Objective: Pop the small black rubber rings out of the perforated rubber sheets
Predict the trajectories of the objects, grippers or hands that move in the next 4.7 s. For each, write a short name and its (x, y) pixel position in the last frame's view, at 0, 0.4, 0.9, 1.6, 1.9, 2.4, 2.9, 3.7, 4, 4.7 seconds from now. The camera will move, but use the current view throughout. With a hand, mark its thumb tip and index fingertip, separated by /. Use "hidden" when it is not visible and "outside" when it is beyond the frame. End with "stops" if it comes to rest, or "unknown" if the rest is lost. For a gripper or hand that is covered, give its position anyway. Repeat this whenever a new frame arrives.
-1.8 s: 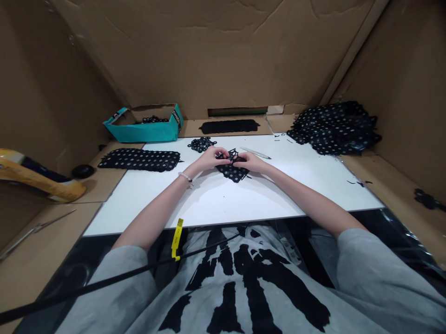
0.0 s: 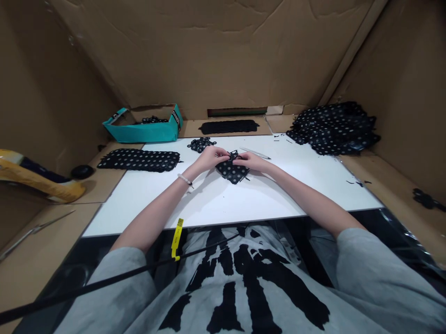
black perforated rubber sheet: (232, 168) (229, 164) (231, 165) (226, 165) (224, 160) stops
left hand: (230, 158)/(230, 159) (196, 142)/(198, 142) (228, 156)/(227, 153) (230, 160)/(229, 158) (209, 142)/(209, 144) (204, 142)/(205, 137) (226, 154)/(228, 155) (210, 144)/(210, 142) (234, 163)/(232, 159) (194, 142)/(196, 140)

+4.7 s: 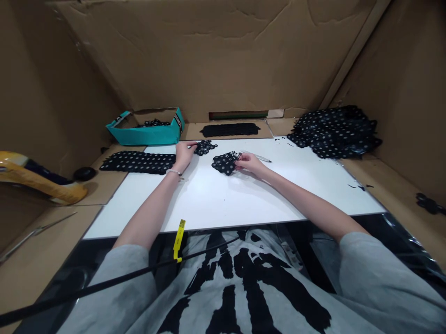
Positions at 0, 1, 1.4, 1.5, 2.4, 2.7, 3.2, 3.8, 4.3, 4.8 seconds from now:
left hand: (196, 145)/(197, 143) (233, 161)/(232, 166) (203, 140)/(206, 145) (199, 142)/(201, 144) (232, 160)/(234, 161) (199, 143)/(202, 143) (219, 154)/(220, 152) (216, 149)/(218, 152) (208, 146)/(209, 145) (231, 162)/(230, 160)

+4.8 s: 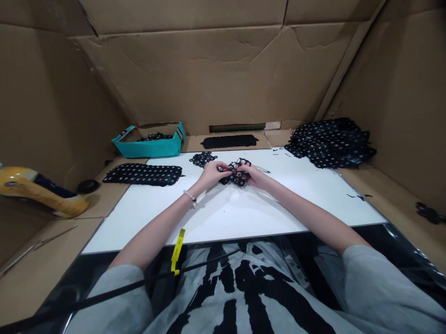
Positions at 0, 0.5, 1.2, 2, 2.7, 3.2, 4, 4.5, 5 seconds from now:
left hand: (232, 172)/(231, 171) (235, 177)/(234, 175) (197, 154)/(199, 153) (230, 173)/(234, 172) (198, 153)/(199, 155) (231, 173)/(229, 172) (196, 156)/(198, 152) (236, 174)/(231, 176) (203, 152)/(206, 153)

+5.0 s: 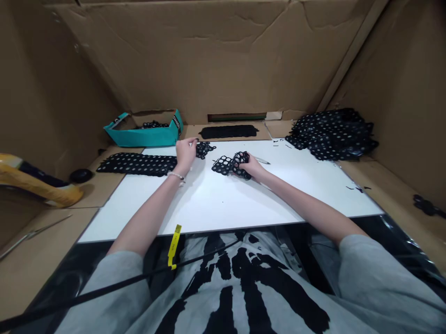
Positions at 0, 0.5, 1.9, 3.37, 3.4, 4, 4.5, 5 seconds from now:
left hand: (199, 143)/(203, 144) (222, 160)/(222, 159) (228, 166)/(230, 165) (232, 166)/(229, 164) (232, 167)/(230, 165) (196, 145)/(197, 146) (230, 163)/(231, 160) (233, 161)/(232, 162)
right hand: (236, 166)/(239, 157) (237, 166)/(238, 156) (235, 166)/(237, 156) (239, 165)/(235, 149) (239, 166)/(234, 149) (240, 166)/(237, 150) (240, 166)/(236, 148) (241, 161)/(235, 147)

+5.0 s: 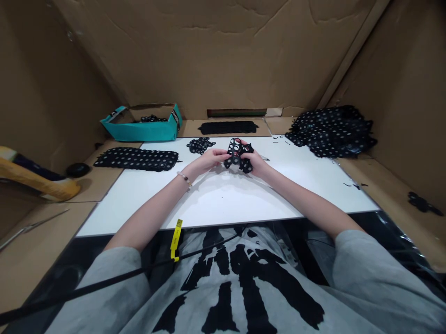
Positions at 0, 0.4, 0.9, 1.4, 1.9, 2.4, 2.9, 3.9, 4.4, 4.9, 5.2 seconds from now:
left hand: (232, 157)/(231, 158) (226, 152)/(224, 151) (216, 145)/(214, 146) (204, 142)/(206, 141) (225, 154)/(223, 158) (190, 141)/(190, 139) (228, 162)/(220, 164) (224, 159)/(223, 156) (221, 158)/(217, 155) (190, 140)/(190, 137) (195, 137)/(198, 135)
right hand: (240, 157)/(234, 143) (240, 158)/(233, 145) (232, 161)/(234, 158) (231, 161)/(233, 156) (231, 160)/(233, 157) (231, 161)/(234, 158) (231, 157)/(233, 154) (233, 159)/(233, 155) stops

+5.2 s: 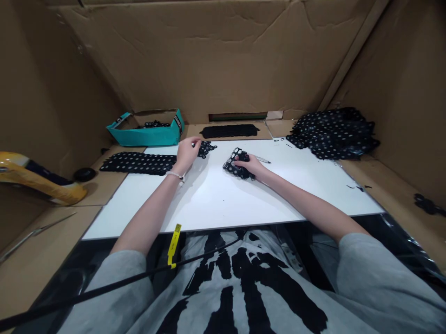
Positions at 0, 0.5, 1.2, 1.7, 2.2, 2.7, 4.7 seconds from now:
left hand: (197, 140)/(200, 139) (181, 155)/(180, 152) (176, 154)/(168, 156) (194, 147)/(194, 148) (188, 144)/(190, 143) (227, 168)/(226, 168) unknown

